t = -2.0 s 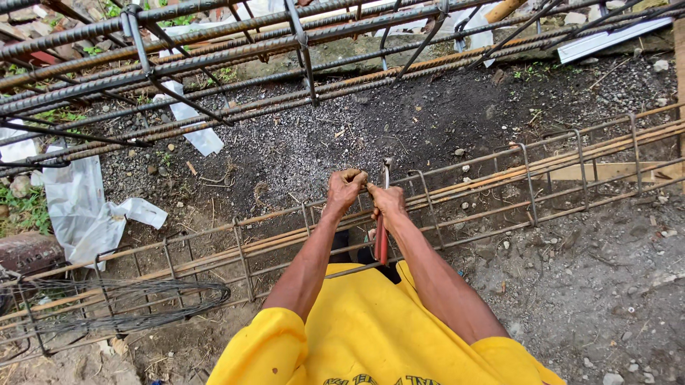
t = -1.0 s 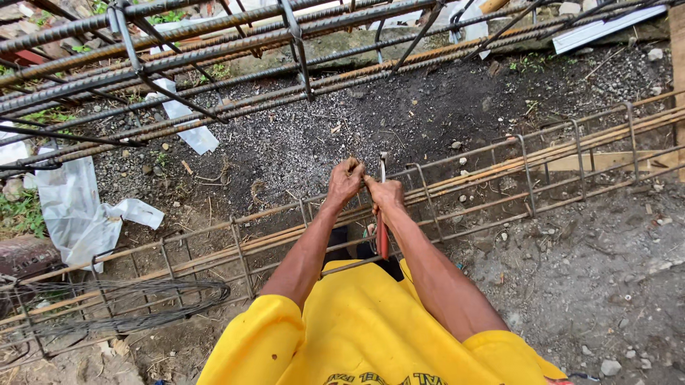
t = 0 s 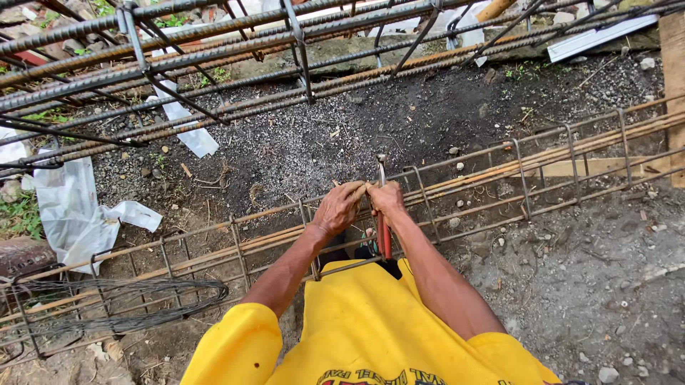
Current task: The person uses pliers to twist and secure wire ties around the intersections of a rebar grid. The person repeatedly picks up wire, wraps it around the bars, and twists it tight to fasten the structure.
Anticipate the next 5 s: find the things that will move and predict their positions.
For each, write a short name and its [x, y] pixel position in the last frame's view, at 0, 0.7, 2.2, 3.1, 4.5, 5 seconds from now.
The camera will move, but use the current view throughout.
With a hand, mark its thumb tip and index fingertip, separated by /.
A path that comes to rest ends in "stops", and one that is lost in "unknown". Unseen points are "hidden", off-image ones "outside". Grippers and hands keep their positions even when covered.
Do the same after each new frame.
red-handled pliers: [383, 209] [382, 207] [384, 205] [385, 206] [401, 190] [387, 166]
left hand: [358, 199]/[365, 190] [354, 198]/[350, 194] [356, 190]/[351, 194] [355, 192]/[357, 161] [370, 190]/[364, 176] [370, 185]/[368, 182]
right hand: [371, 186]/[372, 194] [372, 185]/[376, 192] [371, 184]/[375, 190] [375, 187]/[376, 193] [377, 184]/[378, 187] [378, 170]/[378, 163]

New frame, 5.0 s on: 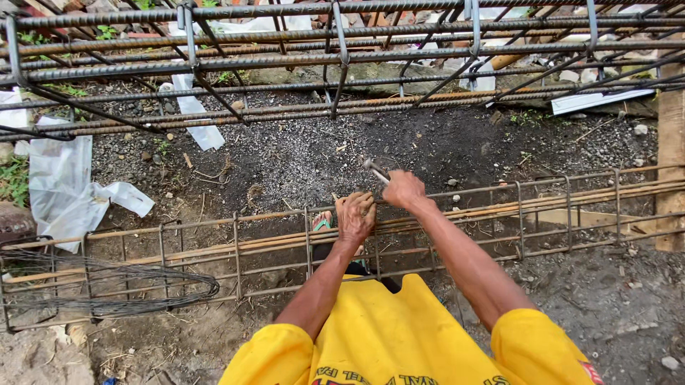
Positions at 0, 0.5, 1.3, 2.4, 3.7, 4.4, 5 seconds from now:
red-handled pliers: [394, 188] [404, 213] [427, 188] [435, 217] [429, 220] [427, 215] [427, 214]
thin strand of tie wire: [377, 197] [378, 201] [378, 199] [403, 204] [406, 197] hidden hidden
left hand: [375, 204]/[374, 201] [375, 204]/[374, 199] [374, 195]/[375, 192] [405, 214]/[416, 192] [424, 224]/[422, 200] [426, 226]/[427, 214] [424, 218]/[438, 200]
right hand: [385, 191]/[385, 185] [384, 197]/[384, 203] [421, 201]/[420, 192] [412, 225]/[421, 231] [428, 239]/[434, 248] [425, 237]/[438, 218] [445, 240]/[444, 208]

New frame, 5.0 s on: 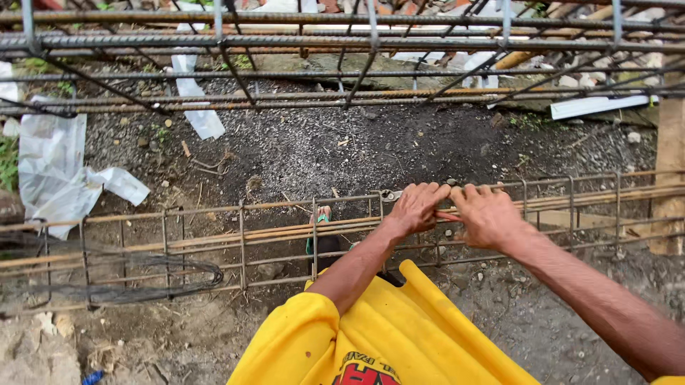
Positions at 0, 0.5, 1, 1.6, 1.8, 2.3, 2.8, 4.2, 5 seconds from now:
red-handled pliers: [437, 210] [436, 220] [439, 268] [490, 348] [489, 355] [492, 347] [477, 322] [523, 315] [513, 297]
left hand: [433, 214]/[448, 196] [444, 222]/[436, 223] [439, 287]/[424, 270] [487, 351]/[482, 340] [483, 366]/[471, 355] [487, 377]/[470, 372] [464, 335]/[447, 330] [429, 202]/[423, 207] [440, 256]/[434, 267]
right hand: [455, 235]/[454, 204] [456, 239]/[457, 228] [460, 283]/[459, 273] [483, 337]/[463, 337] [473, 339]/[461, 344] [489, 334]/[475, 348] [465, 325]/[465, 327] [506, 310]/[502, 307] [498, 295]/[495, 295]

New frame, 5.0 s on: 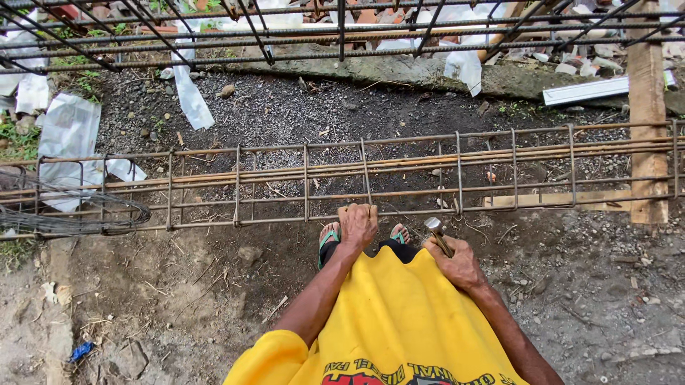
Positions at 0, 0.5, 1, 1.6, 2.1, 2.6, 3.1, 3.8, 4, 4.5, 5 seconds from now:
red-handled pliers: [444, 245] [444, 242] [452, 236] [460, 229] [454, 229] [446, 243] [423, 257] [389, 244] [388, 247] [399, 274] [397, 289]
thin strand of tie wire: hidden hidden hidden hidden hidden hidden hidden [372, 207] [374, 209] [361, 212] [378, 226]
left hand: [374, 207]/[370, 220] [376, 209]/[366, 214] [363, 230]/[327, 214] [372, 220]/[314, 220] [380, 205]/[370, 219] [376, 204]/[371, 212] [374, 205]/[370, 216] [374, 211]/[378, 212] [373, 210]/[377, 210] [366, 212]/[361, 219] [383, 227]/[386, 226]
right hand: [427, 243]/[427, 245] [427, 243]/[427, 243] [436, 239]/[436, 239] [445, 235]/[443, 233] [441, 234]/[436, 231] [435, 243]/[430, 242] [419, 260]/[414, 258] [376, 240]/[375, 237] [376, 241]/[376, 239] [395, 268]/[393, 265] [389, 285]/[391, 277]

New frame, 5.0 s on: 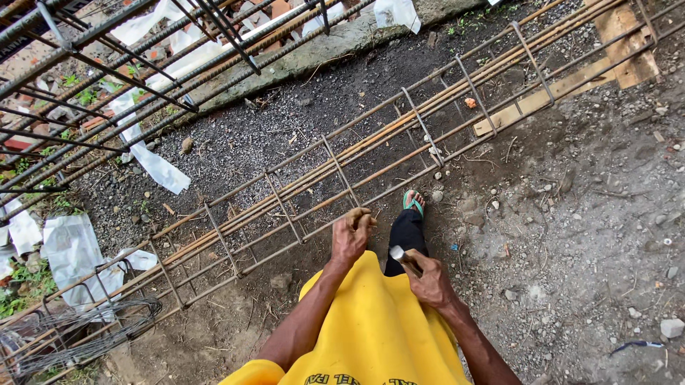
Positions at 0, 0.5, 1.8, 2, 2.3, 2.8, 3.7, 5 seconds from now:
red-handled pliers: [411, 266] [396, 238] [374, 214] [371, 216] [372, 222] [377, 220] stops
thin strand of tie wire: [364, 217] [355, 209] [355, 197] [353, 200] [356, 209] stops
left hand: [370, 217]/[372, 214] [358, 210]/[356, 209] [362, 192]/[360, 190] [356, 195]/[355, 201] [359, 204]/[358, 211] [354, 226]/[360, 220] [354, 219]/[351, 218] [359, 217]/[355, 215]
right hand: [402, 266]/[401, 257] [394, 241]/[391, 227] [353, 206]/[356, 206] [351, 207]/[361, 207] [356, 208]/[357, 215] [363, 206]/[363, 212] [359, 208]/[365, 222] [357, 207]/[363, 221]

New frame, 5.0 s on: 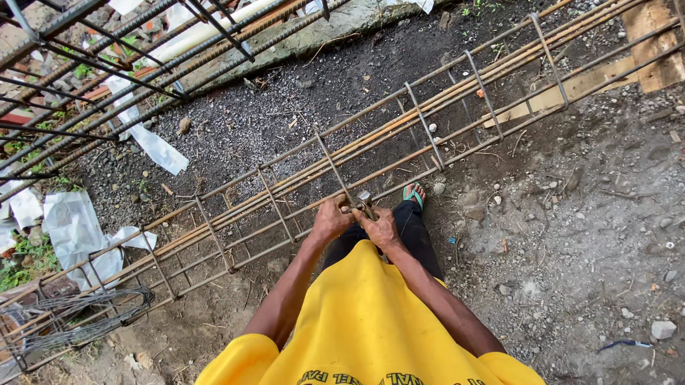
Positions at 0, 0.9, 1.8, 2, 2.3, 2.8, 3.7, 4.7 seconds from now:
red-handled pliers: [371, 215] [371, 214] [373, 216] [371, 215] [370, 215] [382, 226] [370, 224] [372, 253]
left hand: [355, 215]/[351, 213] [346, 208]/[350, 204] [354, 201]/[349, 198] [350, 201]/[347, 199] [350, 201]/[348, 200] [358, 224]/[360, 216] [344, 223]/[351, 213] [354, 212]/[349, 221]
right hand: [353, 205]/[358, 219] [352, 208]/[358, 220] [354, 205]/[361, 217] [352, 206]/[357, 216] [352, 207]/[356, 216] [364, 212]/[366, 222] [362, 225]/[367, 216] [359, 232]/[358, 234]

